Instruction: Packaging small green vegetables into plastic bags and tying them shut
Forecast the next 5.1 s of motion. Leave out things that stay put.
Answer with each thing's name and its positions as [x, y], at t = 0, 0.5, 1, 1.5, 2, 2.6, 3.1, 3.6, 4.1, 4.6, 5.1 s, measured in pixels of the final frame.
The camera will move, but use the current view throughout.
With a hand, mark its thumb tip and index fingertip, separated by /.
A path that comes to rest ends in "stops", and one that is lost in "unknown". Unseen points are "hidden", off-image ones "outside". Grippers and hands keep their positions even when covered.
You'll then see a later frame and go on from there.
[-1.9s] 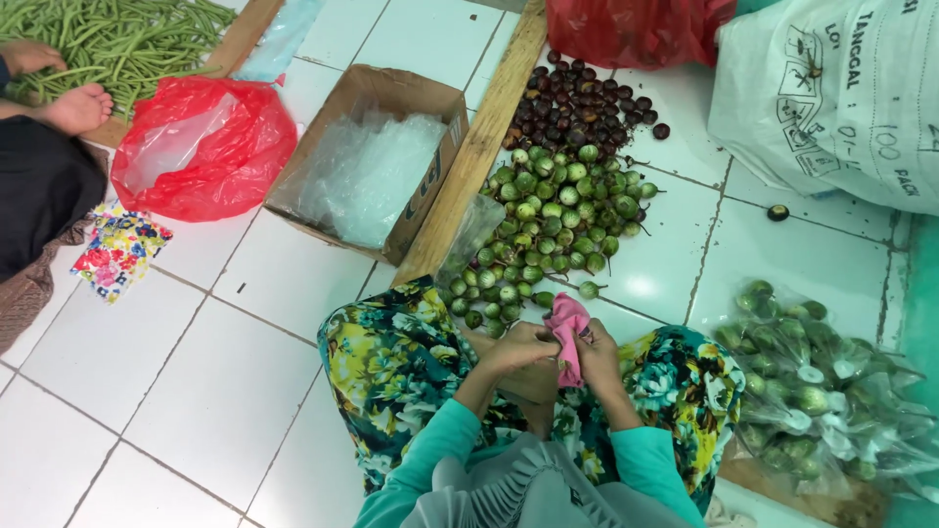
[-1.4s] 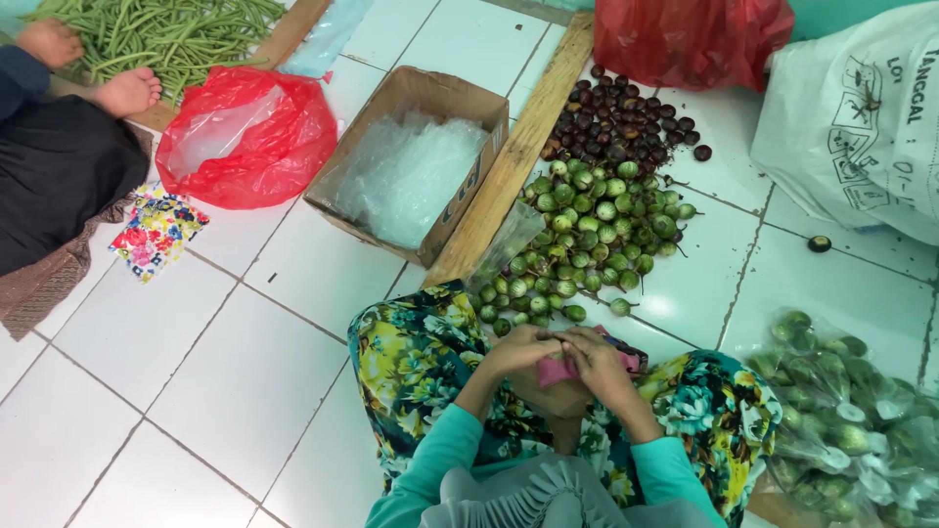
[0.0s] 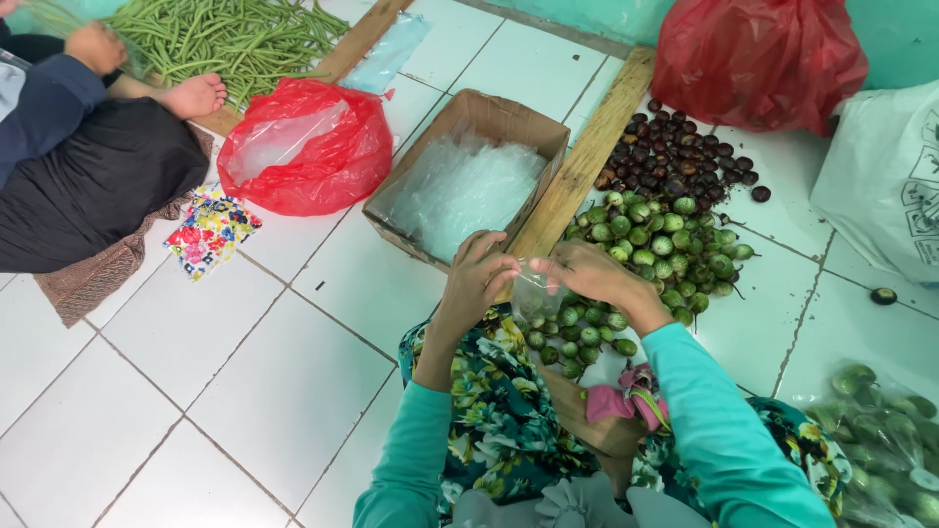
small clear plastic bag: [534, 293] [552, 293] [599, 335] [618, 361] [616, 395] [598, 377] [609, 385] [598, 385] [608, 388] [613, 396] [627, 386]
left hand: [518, 269]/[520, 266] [578, 327]/[531, 266] [624, 356]/[625, 350] [641, 388]/[641, 401] [631, 419]/[617, 439] [616, 391]/[600, 415] [618, 403]/[600, 419] [616, 395]/[609, 415] [624, 393]/[615, 407] [628, 394]/[612, 413] [620, 389]/[612, 409]
right hand: [527, 252]/[556, 287] [550, 312]/[574, 305] [603, 335]/[607, 302] [634, 373]/[631, 333] [668, 333]/[668, 327] [666, 320]/[658, 285] [655, 350]/[653, 344] [677, 319]/[673, 314] [633, 351]/[637, 346] [637, 378]/[633, 367] [676, 374]/[653, 345]

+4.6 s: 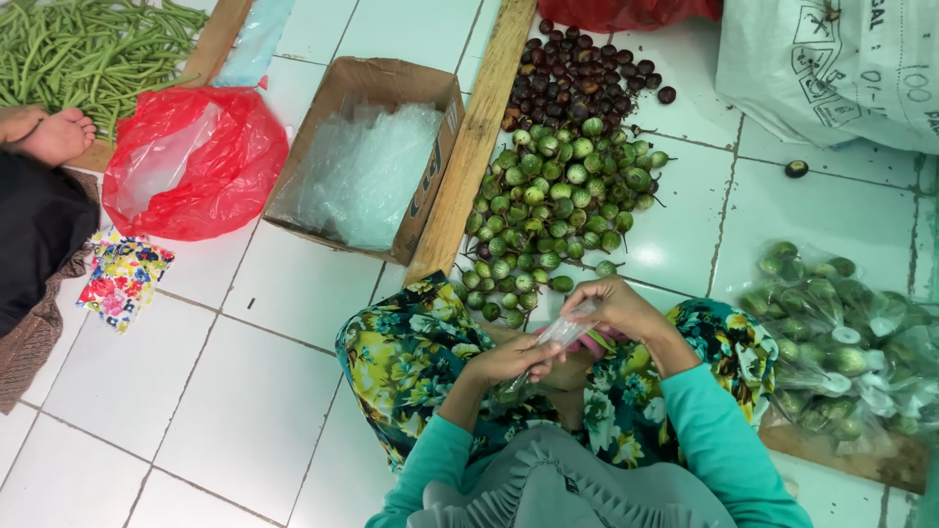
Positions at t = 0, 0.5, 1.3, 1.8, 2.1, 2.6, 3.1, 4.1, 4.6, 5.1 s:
small clear plastic bag: [549, 346] [560, 333] [569, 399] [574, 451] [559, 397] [556, 425] [545, 347] [546, 351] [535, 352] [542, 350]
left hand: [560, 341]/[549, 364] [558, 335]/[555, 357] [546, 403]/[542, 422] [561, 458]/[552, 461] [531, 408]/[528, 428] [549, 407]/[562, 408] [539, 338]/[548, 315] [542, 342]/[538, 341] [535, 335]/[531, 335] [527, 331]/[537, 330]
right hand: [571, 321]/[565, 311] [600, 310]/[570, 288] [622, 400]/[601, 373] [594, 455]/[592, 459] [626, 403]/[611, 365] [580, 439]/[572, 427] [549, 330]/[544, 335] [542, 341]/[545, 337] [544, 340]/[539, 309] [535, 344]/[535, 332]

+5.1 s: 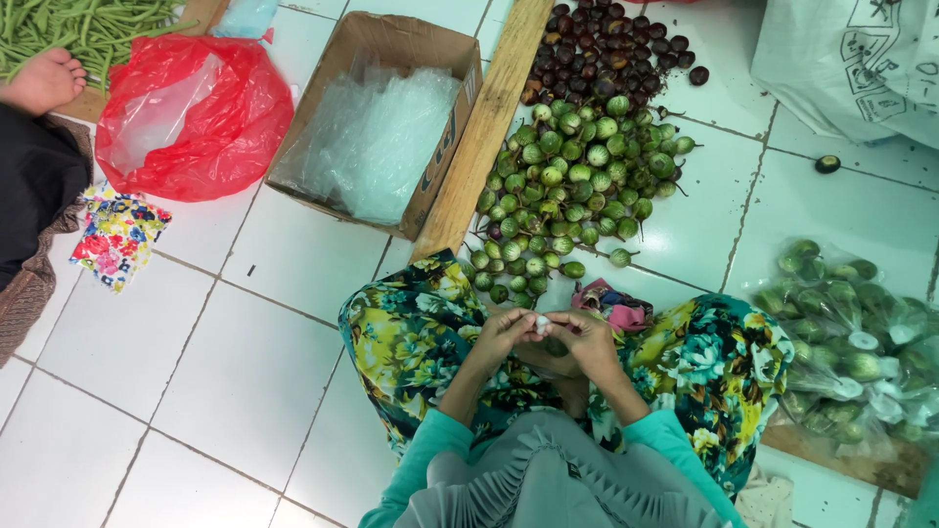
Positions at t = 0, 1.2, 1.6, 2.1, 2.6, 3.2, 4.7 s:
small clear plastic bag: [549, 336] [636, 312] [811, 309] [786, 329] [732, 294] hidden hidden
left hand: [535, 316]/[545, 316] [653, 329]/[645, 291] [761, 308]/[789, 286] [763, 327]/[768, 312] [727, 286]/[726, 278] [560, 328]/[563, 319] [374, 154]/[373, 152]
right hand: [542, 329]/[542, 317] [665, 307]/[664, 296] [865, 318]/[868, 304] [813, 350]/[812, 328] [760, 293]/[759, 271] [585, 326]/[569, 308] [400, 185]/[401, 179]

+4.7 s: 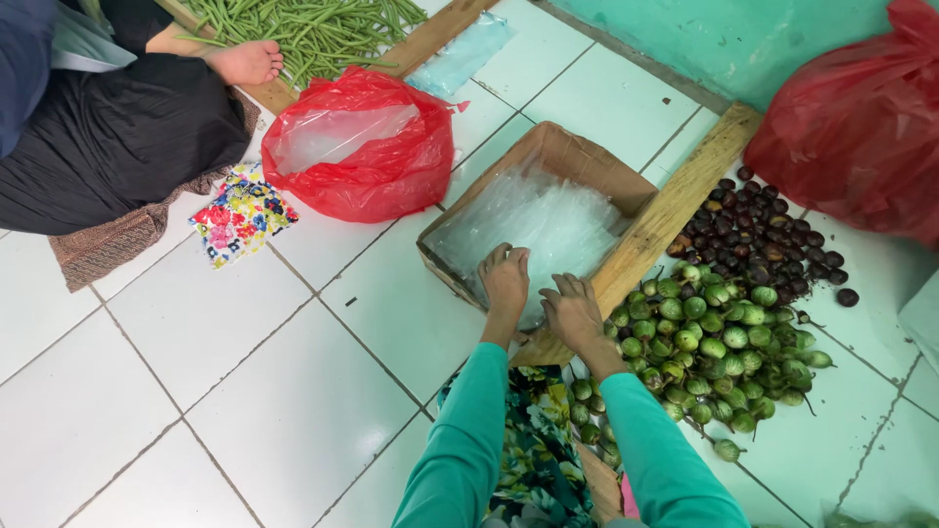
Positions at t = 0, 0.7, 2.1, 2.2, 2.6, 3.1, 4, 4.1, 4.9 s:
pink cloth: [628, 496] [640, 490] [701, 505] [706, 495] [722, 486] [738, 509] outside outside outside
small clear plastic bag: [540, 286] [592, 367] [573, 365] [573, 365] [573, 365] [573, 365] [573, 365] [573, 365] [563, 364]
small round green eggplant: hidden hidden [673, 310] [681, 309] [700, 463] [679, 439] [653, 452] [660, 460] [716, 487]
left hand: [525, 257]/[524, 255] [566, 379]/[560, 377] [671, 326]/[672, 302] [678, 328]/[681, 303] [714, 494]/[712, 461] [684, 453]/[665, 403] [658, 452]/[633, 426] [666, 460]/[638, 433] [644, 396]/[626, 395]
right hand: [543, 300]/[542, 292] [680, 514]/[674, 480] outside/[737, 497] [752, 523]/[743, 489] [727, 515]/[738, 473] [752, 519]/[761, 483] [726, 527]/[726, 503] [694, 520]/[714, 480] [733, 494]/[722, 481]

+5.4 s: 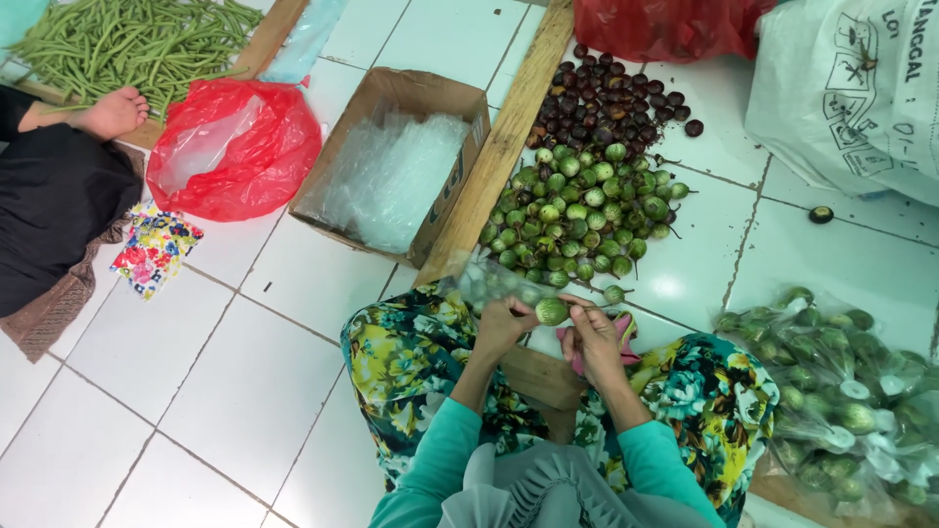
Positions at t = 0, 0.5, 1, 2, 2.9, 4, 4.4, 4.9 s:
pink cloth: [605, 346] [605, 346] [605, 346] [605, 346] [605, 346] [623, 311] [656, 296] [656, 302]
small clear plastic bag: [491, 283] [468, 297] [469, 294] [458, 300] [434, 259] [522, 253] [509, 259] [509, 259]
small round green eggplant: [552, 311] [510, 319] [477, 295] [465, 297] hidden hidden hidden hidden
left hand: [537, 316]/[532, 316] [494, 309]/[495, 305] [466, 303]/[468, 299] [445, 281]/[446, 277] [405, 239]/[405, 236] [518, 229]/[528, 223] [549, 287]/[553, 270] [551, 299]/[547, 277]
right hand: [576, 307]/[562, 294] [515, 322]/[521, 318] [483, 278]/[489, 278] [456, 282]/[460, 275] [451, 230]/[428, 207] [623, 315]/[621, 293] [664, 300]/[666, 276] [652, 304]/[652, 290]

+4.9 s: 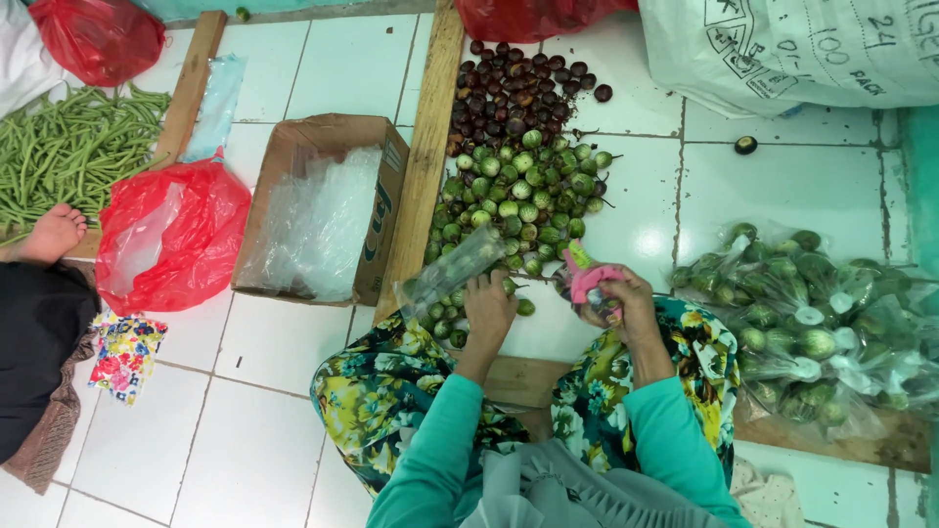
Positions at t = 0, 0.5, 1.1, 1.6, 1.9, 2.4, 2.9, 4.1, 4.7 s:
pink cloth: [590, 286] [528, 325] [514, 329] [560, 308] stops
small clear plastic bag: [453, 270] [453, 270] [453, 270] [453, 270] [453, 270] [440, 288] [422, 290] [366, 313] [360, 314]
small round green eggplant: [503, 287] [520, 344] [519, 347] [523, 334] [544, 316] [560, 295] [447, 261] hidden hidden
left hand: [511, 298]/[501, 279] [524, 329]/[521, 338] [525, 335]/[533, 338] [527, 334]/[521, 319] [523, 295]/[521, 288] [493, 262]/[497, 265] [424, 282]/[425, 283] [375, 289]/[373, 291] [355, 294]/[352, 294]
right hand: [598, 284]/[595, 269] [538, 329]/[531, 317] [525, 342]/[535, 302] [546, 318]/[545, 301] [559, 308]/[558, 311] [576, 295]/[581, 296] [431, 256]/[443, 255] [369, 277]/[378, 275] [378, 279]/[366, 290]

